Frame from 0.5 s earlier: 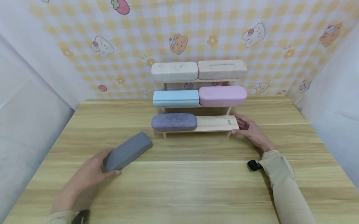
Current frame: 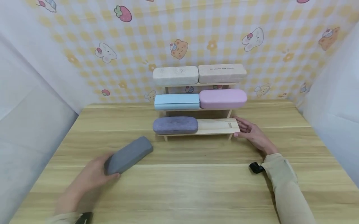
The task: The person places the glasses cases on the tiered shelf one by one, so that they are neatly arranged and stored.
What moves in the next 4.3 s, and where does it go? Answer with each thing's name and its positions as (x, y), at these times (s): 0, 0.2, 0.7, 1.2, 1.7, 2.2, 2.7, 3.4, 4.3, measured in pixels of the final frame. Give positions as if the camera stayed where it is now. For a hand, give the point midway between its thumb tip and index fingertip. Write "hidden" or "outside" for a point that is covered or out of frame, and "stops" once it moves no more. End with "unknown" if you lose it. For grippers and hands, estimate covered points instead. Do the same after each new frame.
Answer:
grey glasses case: (130, 156) (129, 156) (132, 162) (136, 164) (155, 157) (169, 140) (206, 130) (216, 124) (222, 127)
left hand: (114, 165) (113, 166) (115, 169) (119, 170) (136, 160) (150, 142) (187, 130) (200, 122) (206, 124)

